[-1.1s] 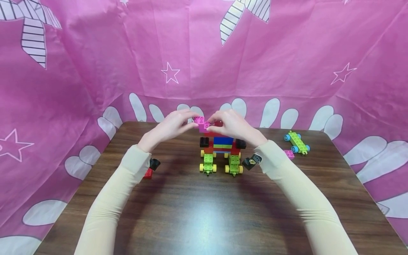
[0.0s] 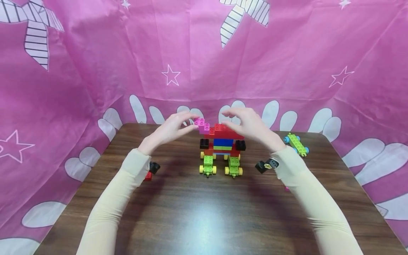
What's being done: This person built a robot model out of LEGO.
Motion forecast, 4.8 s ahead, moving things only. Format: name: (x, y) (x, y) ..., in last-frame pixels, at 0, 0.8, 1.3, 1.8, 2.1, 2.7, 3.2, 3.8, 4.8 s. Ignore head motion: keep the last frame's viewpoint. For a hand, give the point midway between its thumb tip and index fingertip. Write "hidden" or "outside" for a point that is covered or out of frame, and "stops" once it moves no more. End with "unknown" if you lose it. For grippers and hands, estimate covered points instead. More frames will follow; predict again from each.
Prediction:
pink square LEGO brick: (288, 156) (288, 156) (288, 156) (288, 158) (289, 160) (282, 146) (270, 136) (255, 129) (244, 129)
right hand: (227, 120) (285, 139) (296, 155) (294, 160) (295, 161) (288, 147) (276, 137) (262, 130) (249, 128)

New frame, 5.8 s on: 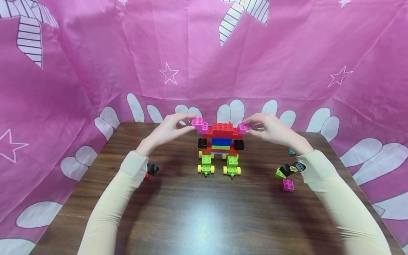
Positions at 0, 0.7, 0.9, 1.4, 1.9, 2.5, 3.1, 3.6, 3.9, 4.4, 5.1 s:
pink square LEGO brick: (288, 185) (288, 185) (288, 185) (288, 185) (288, 185) (288, 185) (288, 185) (288, 185) (287, 185) (291, 181) (286, 151)
right hand: (249, 129) (249, 129) (249, 130) (248, 129) (248, 130) (253, 129) (285, 155) (297, 184) (296, 189) (300, 184) (296, 154)

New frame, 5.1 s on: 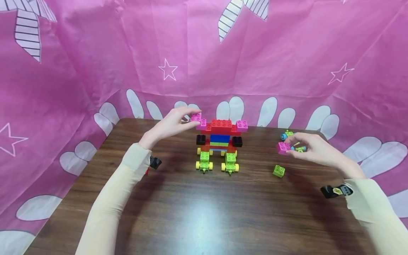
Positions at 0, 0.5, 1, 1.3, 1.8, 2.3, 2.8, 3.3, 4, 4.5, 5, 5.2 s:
pink square LEGO brick: (284, 148) (272, 133) (261, 123) (255, 121) (251, 121) (250, 121) (249, 121) (248, 121) stops
left hand: (204, 119) (227, 114) (244, 122) (245, 123) (246, 126) stops
right hand: (294, 151) (281, 135) (269, 125) (265, 122) (260, 122) (257, 122) (256, 123) stops

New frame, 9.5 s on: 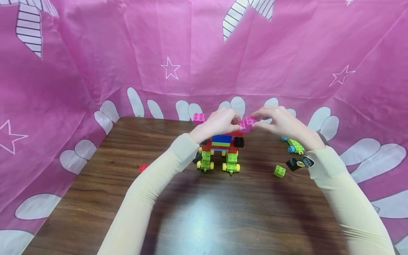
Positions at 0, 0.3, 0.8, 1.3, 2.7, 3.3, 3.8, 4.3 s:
red square LEGO brick: (143, 169) (143, 169) (143, 169) (143, 169) (143, 169) (145, 167) (148, 159) (153, 153)
left hand: (248, 127) (247, 128) (245, 125) (231, 116) (167, 142) (149, 169) (151, 162) (153, 157)

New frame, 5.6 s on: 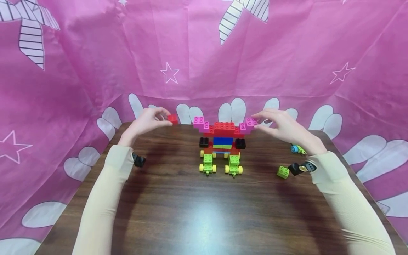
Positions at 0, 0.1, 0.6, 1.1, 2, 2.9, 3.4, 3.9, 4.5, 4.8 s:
red square LEGO brick: (172, 120) (175, 113) (193, 101) (220, 111) (225, 120) stops
left hand: (173, 121) (176, 114) (195, 102) (221, 111) (227, 121) stops

